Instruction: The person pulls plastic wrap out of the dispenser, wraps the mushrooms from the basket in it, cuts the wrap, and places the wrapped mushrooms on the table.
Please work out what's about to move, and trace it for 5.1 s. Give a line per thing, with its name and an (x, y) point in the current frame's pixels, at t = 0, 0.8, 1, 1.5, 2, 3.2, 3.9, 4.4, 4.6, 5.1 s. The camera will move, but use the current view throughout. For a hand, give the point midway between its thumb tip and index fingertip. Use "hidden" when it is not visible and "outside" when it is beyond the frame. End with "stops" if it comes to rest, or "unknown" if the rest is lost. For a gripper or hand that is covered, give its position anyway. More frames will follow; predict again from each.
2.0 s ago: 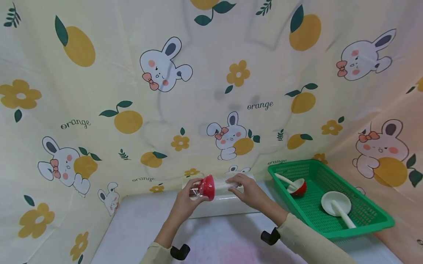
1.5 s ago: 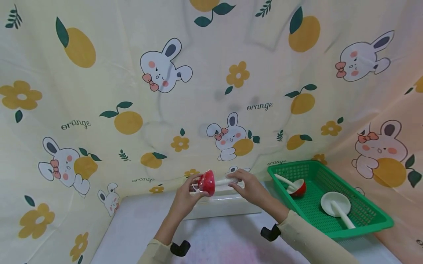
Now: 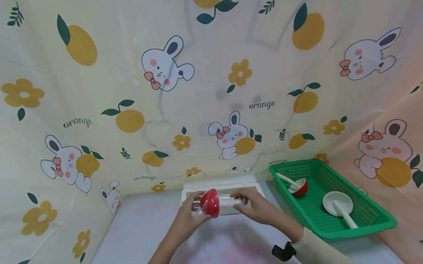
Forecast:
red-capped toy mushroom: (214, 203) (216, 224) (216, 223) (215, 222) (212, 227) (211, 241) stops
clear plastic wrap sheet: (224, 200) (226, 213) (226, 212) (225, 211) (223, 215) (212, 221) stops
left hand: (213, 204) (216, 222) (216, 220) (214, 219) (209, 219) (192, 198) stops
right hand: (235, 202) (238, 224) (238, 224) (237, 222) (234, 218) (212, 197) (197, 195) (191, 199) stops

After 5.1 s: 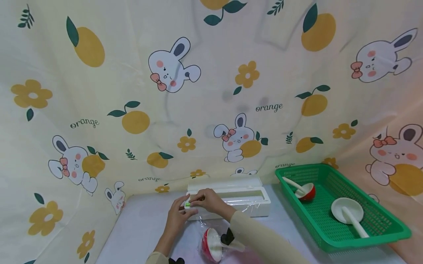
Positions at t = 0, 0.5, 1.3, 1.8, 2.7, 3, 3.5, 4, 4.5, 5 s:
green slide cutter: (187, 204) (187, 204) (192, 204) (215, 203) (253, 201) (256, 200) (263, 200) (266, 199) stops
right hand: (194, 203) (194, 205) (199, 205) (219, 204) (258, 202) (262, 201) (270, 201) stops

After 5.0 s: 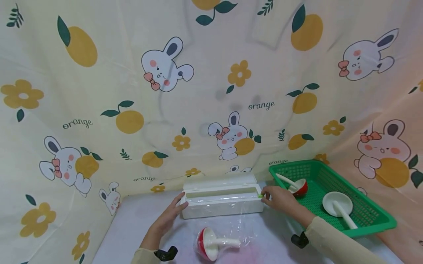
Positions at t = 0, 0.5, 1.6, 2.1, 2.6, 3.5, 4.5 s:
red-capped toy mushroom: (211, 243) (211, 243) (211, 241) (211, 237) (211, 234) (213, 240) (214, 239)
left hand: (190, 197) (185, 198) (202, 244) (207, 238) (211, 234) (213, 234) (212, 231)
right hand: (265, 199) (253, 201) (233, 243) (234, 238) (237, 238) (236, 241) (238, 218)

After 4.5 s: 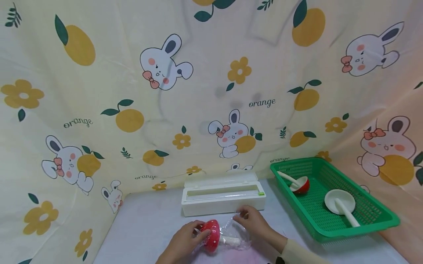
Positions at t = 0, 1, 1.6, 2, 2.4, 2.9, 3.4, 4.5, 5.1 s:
clear plastic wrap sheet: (227, 234) (218, 236) (217, 238) (217, 238) (217, 235) stops
left hand: (213, 228) (203, 221) (197, 231) (207, 227) (207, 226) (209, 225) (212, 225) (209, 225) (207, 222)
right hand: (239, 216) (234, 237) (232, 239) (231, 239) (231, 237) (231, 236) (231, 235) (234, 232) (240, 234)

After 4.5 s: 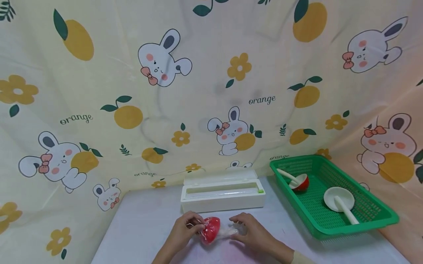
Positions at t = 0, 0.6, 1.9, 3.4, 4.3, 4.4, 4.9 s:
red-capped toy mushroom: (213, 230) (212, 230) (210, 227) (207, 206) (189, 205) (185, 205) (171, 203)
clear plastic wrap sheet: (219, 231) (217, 232) (215, 227) (210, 208) (192, 212) (188, 211) (173, 210)
left hand: (209, 223) (206, 220) (204, 218) (198, 206) (187, 200) (184, 200) (167, 198)
right hand: (234, 229) (239, 232) (235, 228) (225, 221) (222, 223) (225, 221) (242, 205)

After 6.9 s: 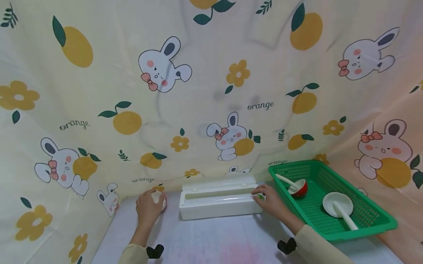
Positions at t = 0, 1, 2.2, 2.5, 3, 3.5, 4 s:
clear plastic wrap sheet: (158, 202) (153, 213) stops
clear plastic wrap sheet: (221, 199) (222, 198) (223, 195) (223, 193) (222, 190) (222, 187) (222, 185)
left hand: (163, 193) (198, 200) (195, 196) (195, 194) (195, 190) (194, 185) (193, 181)
right hand: (256, 196) (256, 197) (258, 188) (259, 186) (258, 181) (258, 176) (259, 173)

